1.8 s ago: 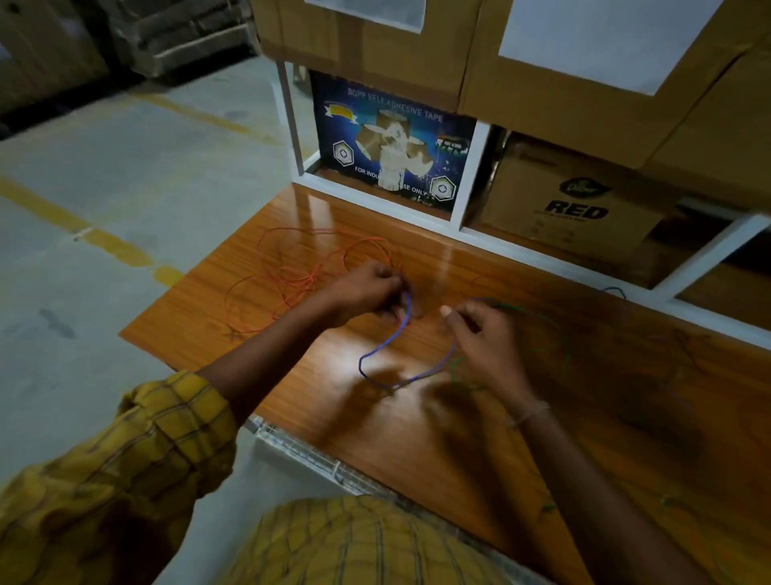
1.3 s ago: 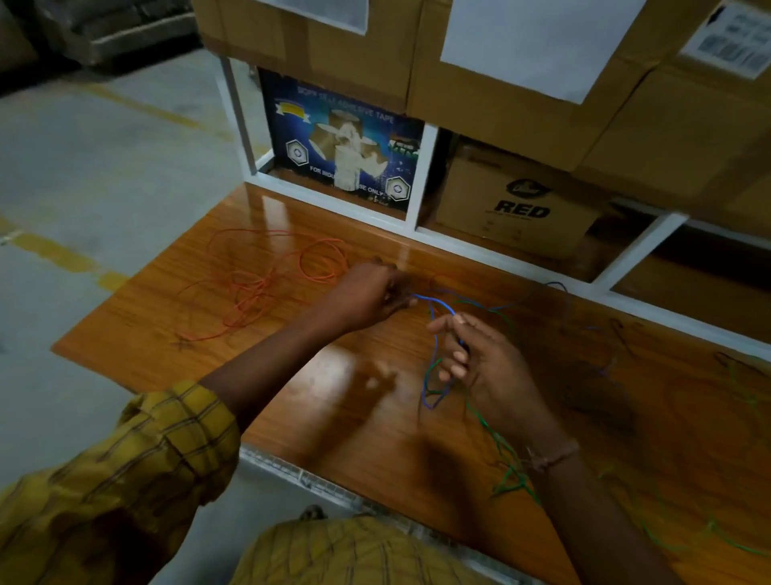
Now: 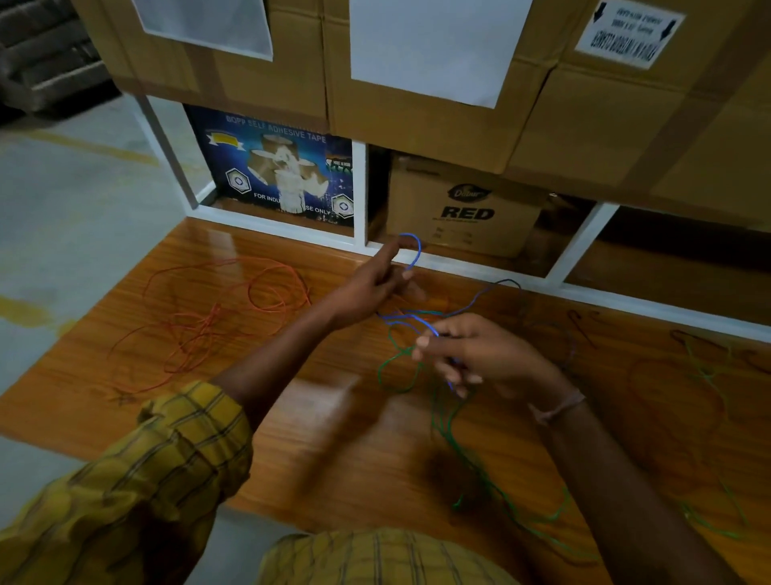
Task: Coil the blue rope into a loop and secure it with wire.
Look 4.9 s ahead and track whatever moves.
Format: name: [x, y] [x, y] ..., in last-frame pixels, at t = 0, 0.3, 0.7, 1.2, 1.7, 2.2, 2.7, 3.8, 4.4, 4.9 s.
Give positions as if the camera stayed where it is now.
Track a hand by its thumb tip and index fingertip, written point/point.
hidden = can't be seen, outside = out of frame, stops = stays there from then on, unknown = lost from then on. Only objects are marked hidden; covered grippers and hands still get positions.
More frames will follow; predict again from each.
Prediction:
blue rope: [412, 308] [429, 288] [434, 269] [443, 254] [439, 206] [445, 227] [444, 261] [413, 237] [437, 277] [423, 261]
left hand: [411, 273]/[418, 250] [407, 296]/[422, 291] [425, 288]/[451, 280] [439, 224]/[456, 206] [430, 204]/[423, 181] [421, 241]/[434, 256] [419, 267]/[420, 280] [425, 227]/[430, 241] [435, 279]/[450, 302] [420, 228]/[437, 236]
right hand: [418, 341]/[416, 358] [478, 276]/[466, 294] [479, 260]/[475, 273] [453, 302]/[436, 305] [435, 343]/[418, 334] [475, 307]/[472, 321] [481, 275]/[508, 236] [422, 350]/[410, 342] [484, 237]/[482, 252] [438, 311]/[423, 313]

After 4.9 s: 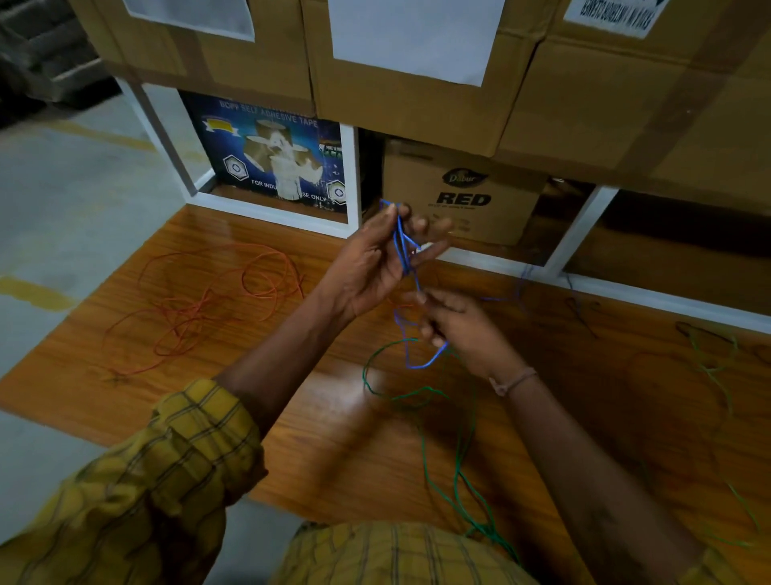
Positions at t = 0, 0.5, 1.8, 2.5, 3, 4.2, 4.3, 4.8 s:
blue rope: [402, 247] [400, 229] [405, 235] [404, 245] [397, 244] [404, 266] [409, 266] [403, 251]
left hand: [399, 213]/[414, 221] [394, 193]/[413, 202] [407, 188]/[423, 207] [409, 232]/[404, 251] [395, 224]/[412, 245] [408, 242]/[418, 267] [414, 247]/[418, 273] [408, 210]/[417, 234]
right hand: [419, 299]/[405, 301] [425, 314]/[410, 317] [421, 273]/[415, 281] [455, 239]/[454, 251] [442, 229]/[439, 241] [437, 223]/[445, 227] [436, 220]/[451, 218] [421, 273]/[408, 284]

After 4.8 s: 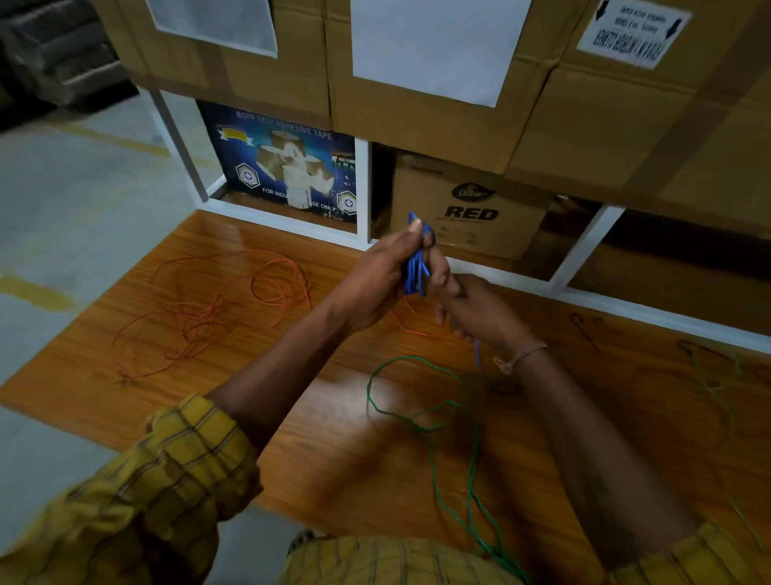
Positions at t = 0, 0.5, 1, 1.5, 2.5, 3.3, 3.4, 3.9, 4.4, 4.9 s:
blue rope: [417, 263] [390, 220] [415, 290] [411, 267] [408, 256] [423, 272] [421, 272] [405, 258] [392, 239] [430, 255]
left hand: [424, 224]/[432, 247] [415, 221]/[408, 240] [421, 272]/[424, 293] [417, 230]/[430, 254] [424, 265]/[411, 277] [431, 274]/[427, 296] [428, 270]/[421, 292] [393, 226]/[396, 239] [400, 219]/[415, 246] [429, 247]/[429, 275]
right hand: [432, 285]/[420, 295] [426, 312]/[418, 312] [467, 236]/[466, 240] [446, 280]/[438, 291] [468, 264]/[456, 262] [458, 240]/[459, 247] [465, 243]/[463, 244] [489, 262]/[484, 255] [427, 321]/[414, 332] [456, 255]/[457, 251]

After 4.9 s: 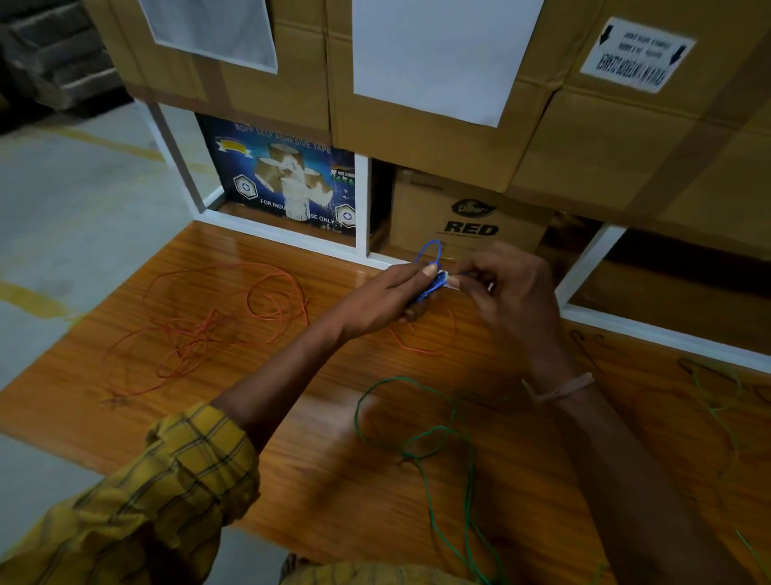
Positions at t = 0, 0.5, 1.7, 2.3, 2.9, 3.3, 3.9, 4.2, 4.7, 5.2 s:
blue rope: [431, 277] [442, 304] [564, 396] [572, 386] [563, 371] [565, 364] [558, 369] [555, 375] [563, 369] [565, 364]
black wire tie: [600, 341] [600, 341] [600, 341] [600, 341] [603, 340] [610, 332] [579, 356] [564, 353] [569, 333] [563, 319]
left hand: [430, 269]/[429, 296] [437, 263]/[431, 293] [556, 355]/[572, 378] [565, 356]/[570, 364] [553, 344]/[555, 346] [549, 337]/[554, 341] [546, 337]/[551, 346] [539, 340]/[542, 348] [545, 335]/[549, 347] [557, 328]/[558, 334]
right hand: [457, 278]/[459, 275] [473, 319]/[491, 254] [588, 400]/[595, 370] [610, 377]/[605, 362] [618, 352]/[618, 353] [630, 342]/[629, 340] [591, 375]/[598, 373] [582, 364]/[592, 372] [593, 353]/[594, 362] [589, 348]/[582, 351]

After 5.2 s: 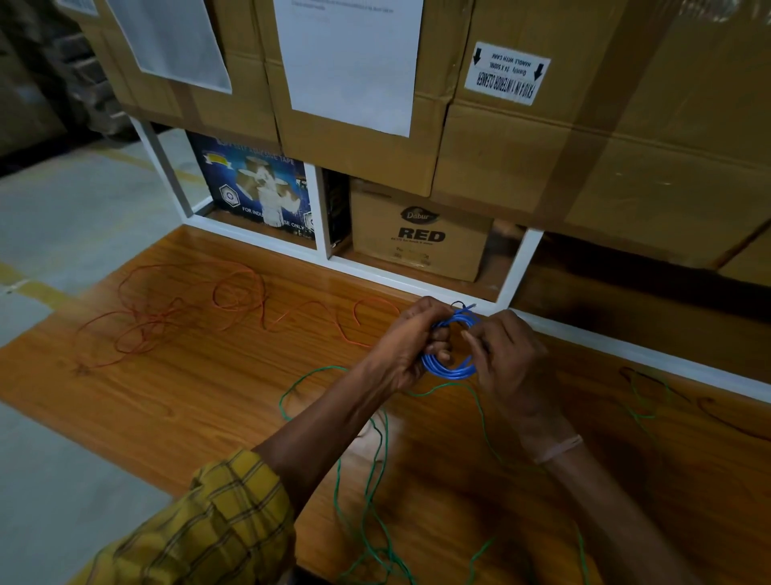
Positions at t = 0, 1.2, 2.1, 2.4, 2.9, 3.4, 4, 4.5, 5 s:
blue rope: [453, 346] [443, 351] [445, 361] [449, 360] [448, 360] [450, 360] [448, 361] [442, 364] [445, 368]
black wire tie: [461, 308] [461, 304] [452, 311] [452, 308] [454, 310] [457, 312] [469, 321] stops
right hand: [473, 331]/[473, 336] [460, 310]/[472, 305] [463, 318]/[464, 307] [464, 319]/[466, 307] [464, 319]/[467, 307] [465, 322]/[468, 309] [479, 313]/[474, 301] [468, 310]/[466, 309] [469, 306]/[469, 312]

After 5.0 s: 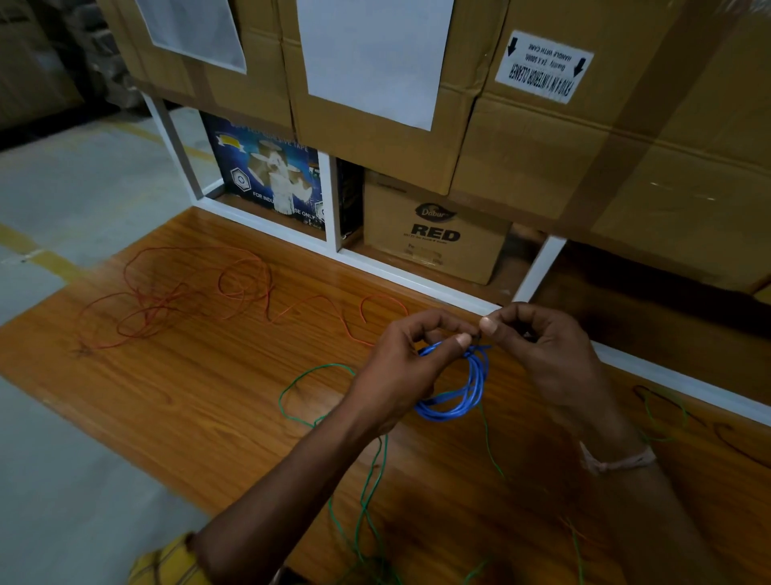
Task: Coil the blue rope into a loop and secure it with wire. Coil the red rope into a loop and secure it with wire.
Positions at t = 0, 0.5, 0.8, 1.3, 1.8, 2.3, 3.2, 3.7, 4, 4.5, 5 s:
blue rope: [453, 382] [453, 379] [459, 393] [455, 399] [474, 342] [474, 341] [470, 340] [470, 340] [470, 340] [470, 340] hidden
red rope: [173, 294] [173, 294] [173, 294] [173, 294] [173, 294] [173, 294] [173, 294] [189, 298] [193, 288] [187, 299] [160, 283]
black wire tie: [477, 337] [480, 333] [480, 351] [484, 357] [475, 321] [475, 321] [468, 321] [468, 321] [468, 321] [468, 321] hidden
left hand: [463, 335]/[471, 333] [468, 337]/[462, 343] [469, 357]/[467, 360] [466, 361]/[463, 366] [461, 318]/[467, 322] [431, 345]/[440, 335] [310, 338]/[320, 338] [300, 274]/[305, 271] [300, 246]/[314, 260] [267, 212]/[293, 212] [266, 236]/[284, 238]
right hand: [484, 321]/[483, 327] [488, 312]/[483, 323] [497, 327]/[492, 337] [495, 338]/[490, 345] [484, 346]/[491, 340] [481, 358]/[489, 339] [392, 334]/[422, 331] [384, 306]/[381, 301] [372, 269]/[365, 264] [278, 278]/[269, 280] [250, 283]/[263, 269]

